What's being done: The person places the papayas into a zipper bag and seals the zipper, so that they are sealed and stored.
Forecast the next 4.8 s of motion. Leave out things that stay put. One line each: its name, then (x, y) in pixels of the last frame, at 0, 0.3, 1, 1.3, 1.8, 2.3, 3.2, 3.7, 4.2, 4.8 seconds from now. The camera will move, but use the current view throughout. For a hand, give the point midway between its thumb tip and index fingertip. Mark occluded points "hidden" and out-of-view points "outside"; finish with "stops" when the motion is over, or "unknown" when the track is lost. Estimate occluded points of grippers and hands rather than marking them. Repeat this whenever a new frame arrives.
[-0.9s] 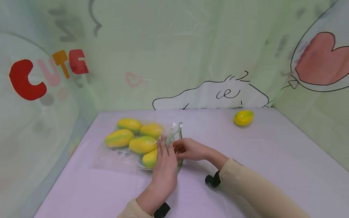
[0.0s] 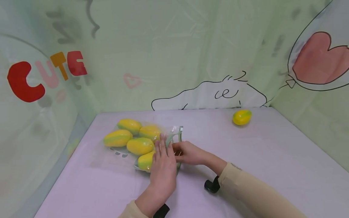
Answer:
yellow-green papaya: (242, 117) (242, 117) (242, 117) (242, 117) (237, 118) (244, 117) (234, 118) (202, 140) (188, 145) (185, 150)
yellow-green papaya: (149, 161) (152, 152) stops
left hand: (178, 153) (175, 149) (176, 142) (179, 146) (178, 152) (178, 152) (178, 151) (178, 153) (179, 155) (180, 156)
right hand: (177, 156) (187, 149) (238, 113) (246, 111) (246, 118) (253, 118) (252, 116) (219, 136) (204, 141) (198, 146)

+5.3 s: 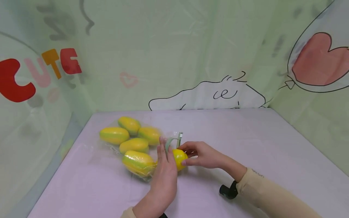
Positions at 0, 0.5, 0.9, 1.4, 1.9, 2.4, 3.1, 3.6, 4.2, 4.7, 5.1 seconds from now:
clear zipper bag: (136, 148) (136, 149) (139, 147) (141, 148) (140, 149) (141, 149) (141, 150) (140, 151) (141, 151) stops
yellow-green papaya: (178, 159) (178, 149) (176, 139) (175, 140) (167, 146) (176, 147) stops
left hand: (176, 156) (177, 157) (181, 147) (183, 145) (189, 157) (190, 159) (191, 160) (193, 167) (192, 151) (190, 124) (190, 126)
right hand: (187, 157) (189, 148) (190, 141) (186, 143) (190, 154) (207, 132) (191, 125) (192, 126) stops

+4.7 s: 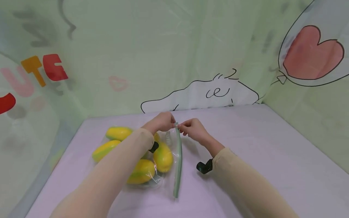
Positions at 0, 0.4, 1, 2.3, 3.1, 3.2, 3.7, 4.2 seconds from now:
left hand: (183, 125) (183, 127) (183, 128) (180, 120) (177, 116) (176, 115) (174, 114) (173, 113)
right hand: (187, 127) (187, 127) (186, 127) (187, 140) (190, 157) (190, 159) (193, 170) (196, 177)

